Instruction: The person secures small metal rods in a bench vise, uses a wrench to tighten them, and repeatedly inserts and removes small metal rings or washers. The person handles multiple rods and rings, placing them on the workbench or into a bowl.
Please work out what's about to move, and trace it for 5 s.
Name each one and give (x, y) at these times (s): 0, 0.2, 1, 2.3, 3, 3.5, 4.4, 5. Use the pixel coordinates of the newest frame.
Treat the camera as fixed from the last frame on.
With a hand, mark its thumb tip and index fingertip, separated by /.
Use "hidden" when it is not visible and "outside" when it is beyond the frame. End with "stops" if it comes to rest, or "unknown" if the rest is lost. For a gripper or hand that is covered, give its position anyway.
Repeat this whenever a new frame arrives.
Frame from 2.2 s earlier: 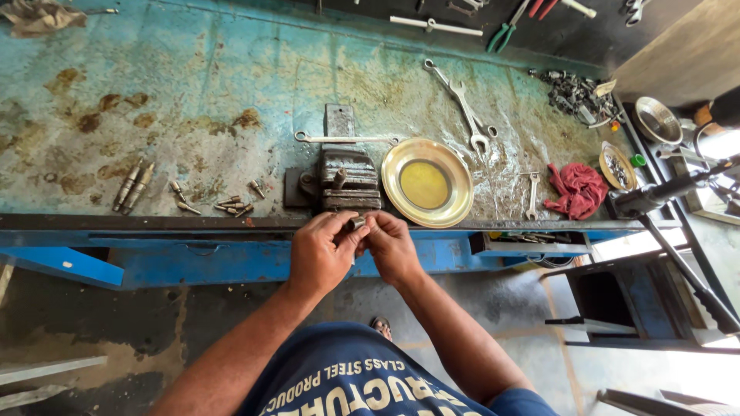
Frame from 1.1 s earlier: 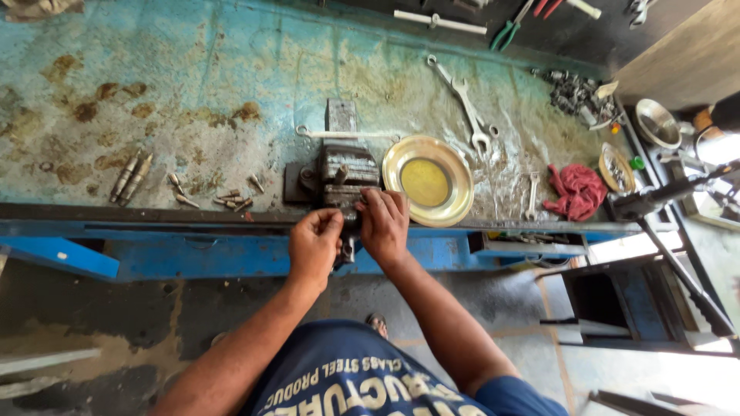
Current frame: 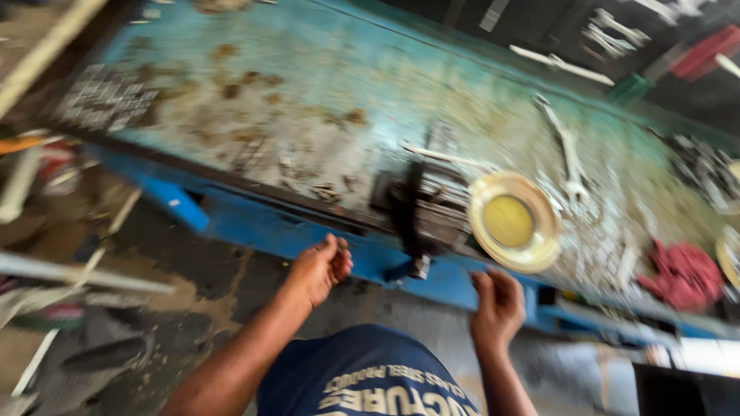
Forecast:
red cloth rag: (684, 275) (684, 275) (684, 275) (684, 275) (684, 275) (684, 275) (684, 275) (601, 283)
clear bowl of small metal parts: (732, 254) (732, 254) (732, 254) (732, 254) (732, 254) (715, 270) (609, 243) (592, 244)
left hand: (334, 228)/(347, 238) (231, 166)/(237, 173) (280, 169)/(280, 151) (413, 248)/(411, 238) (520, 271)/(520, 259) (498, 284)/(487, 274) (542, 281)/(534, 273) (536, 273)/(528, 264)
right hand: (485, 280)/(489, 273) (489, 295)/(494, 289) (470, 306)/(483, 302) outside (588, 369)/(585, 367) (628, 276)/(638, 280) (593, 287)/(592, 275) (587, 307)/(592, 298)

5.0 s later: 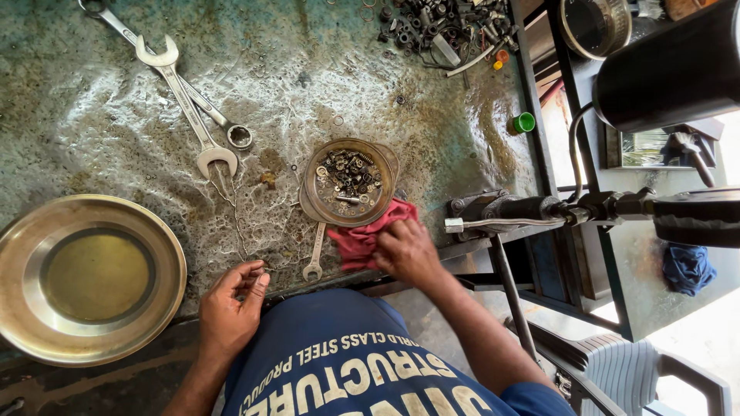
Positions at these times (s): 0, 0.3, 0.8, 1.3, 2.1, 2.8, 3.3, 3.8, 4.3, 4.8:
red cloth rag: (368, 237) (407, 204) (429, 171) (429, 171) (425, 164) (410, 128) (338, 46) (348, 52) stops
clear bowl of small metal parts: (348, 183) (348, 183) (348, 183) (348, 183) (348, 182) (326, 194) (316, 205) (427, 165) (439, 161) (439, 161)
small cylindrical metal cap nut: hidden hidden hidden hidden hidden hidden hidden (435, 270) (409, 255) (258, 326)
left hand: (266, 277)/(259, 262) (267, 277)/(259, 263) (266, 277)/(259, 264) (290, 238)/(286, 227) (308, 198)/(308, 189) (275, 212)/(277, 202) (269, 223)/(270, 210) (396, 165)/(399, 157) (318, 205)/(319, 199) (208, 310)/(215, 297)
right hand: (377, 256)/(382, 241) (420, 221)/(422, 210) (342, 161)/(349, 156) (340, 159)/(344, 154) (421, 182)/(424, 177) (403, 142)/(407, 120) (350, 66)/(360, 38) (412, 268)/(411, 261) (385, 258)/(383, 251) (251, 309)/(244, 304)

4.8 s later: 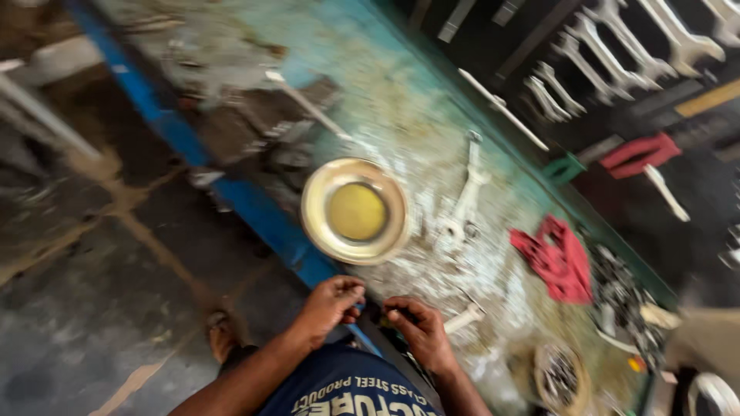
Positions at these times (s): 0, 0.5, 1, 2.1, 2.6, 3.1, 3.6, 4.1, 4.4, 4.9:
small cylindrical metal cap nut: (391, 327) (275, 227) (260, 160) (249, 159) (256, 167) hidden hidden hidden (255, 154) hidden
left hand: (361, 288)/(364, 287) (228, 236)/(237, 234) (199, 158)/(207, 155) (236, 159)/(247, 145) (240, 159)/(250, 146) (242, 160)/(250, 145) (243, 161)/(254, 148) (233, 154)/(247, 135) (243, 159)/(253, 150) (242, 155)/(253, 148)
right hand: (391, 315)/(386, 308) (285, 228)/(274, 218) (272, 162)/(262, 151) (259, 165)/(258, 158) (266, 169)/(271, 160) (243, 152)/(253, 143) (236, 148)/(246, 140) (271, 169)/(286, 160) (254, 159)/(262, 146) (231, 135)/(231, 121)

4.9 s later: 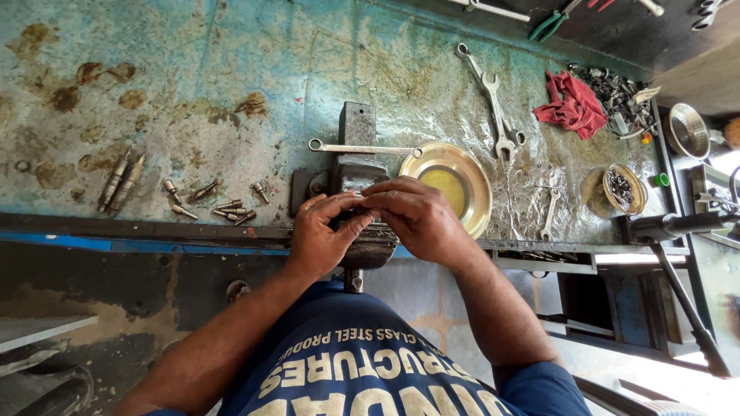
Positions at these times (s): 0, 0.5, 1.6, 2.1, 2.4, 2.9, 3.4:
dark metal injector rod: (362, 207) (362, 207) (362, 207) (362, 207) (362, 207) (362, 207) (354, 219)
right hand: (373, 213)/(363, 200) (370, 220)/(359, 208) (372, 215)/(371, 202) (370, 216)/(382, 199) (358, 213)/(379, 198) (390, 223)/(390, 202) (339, 279)/(326, 275)

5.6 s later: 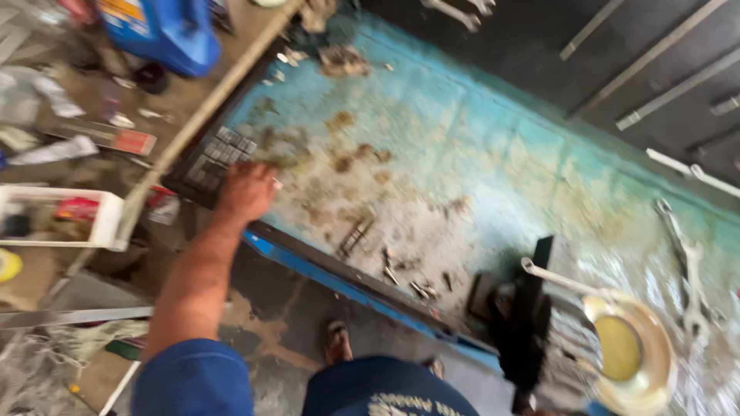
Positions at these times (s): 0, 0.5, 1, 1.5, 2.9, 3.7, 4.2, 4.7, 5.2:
long double ring wrench: (572, 283) (572, 283) (572, 283) (572, 283) (572, 283) (562, 300) outside (587, 389) (593, 400)
metal injector rod with nozzle tip: (358, 237) (358, 237) (369, 234) (476, 277) (582, 374) (599, 391) stops
steel vise handle: hidden (526, 413) (515, 401) (513, 405) outside (493, 407) (501, 410) stops
left hand: (290, 178)/(284, 160) (374, 236)/(369, 212) (369, 239)/(361, 217) (470, 260)/(481, 249) (551, 373)/(569, 354) (549, 285)/(524, 288) (606, 389)/(590, 378) (606, 346)/(612, 366) (611, 342)/(611, 355)
right hand: (515, 400)/(518, 384) (445, 388)/(444, 366) (493, 379)/(487, 373) (525, 385)/(485, 376) outside/(517, 406) (485, 378)/(483, 380) outside outside/(598, 389) outside/(629, 412)

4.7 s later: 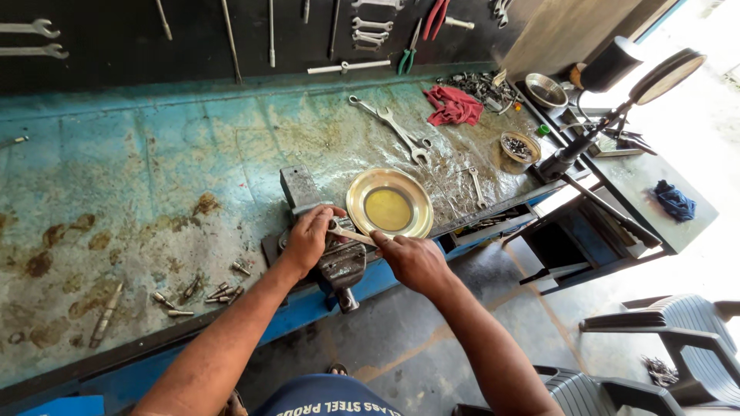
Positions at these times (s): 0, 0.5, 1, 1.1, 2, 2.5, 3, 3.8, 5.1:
long double ring wrench: (361, 237) (370, 240) (372, 235) (371, 233) (378, 246) (380, 252) (374, 250) (366, 234) (366, 224)
left hand: (334, 199)/(352, 208) (328, 194)/(340, 201) (320, 192)/(331, 197) (319, 193)/(330, 197) (324, 201)/(335, 207) (325, 208)/(336, 216) (323, 209)/(332, 215) (322, 205)/(341, 212) (314, 202)/(322, 199)
right hand: (387, 252)/(374, 231) (401, 238)/(403, 227) (393, 229)/(391, 215) (391, 229)/(390, 215) (410, 258)/(415, 235) (343, 295)/(344, 291) (337, 302)/(332, 300) (390, 240)/(382, 230) (368, 209)/(375, 209)

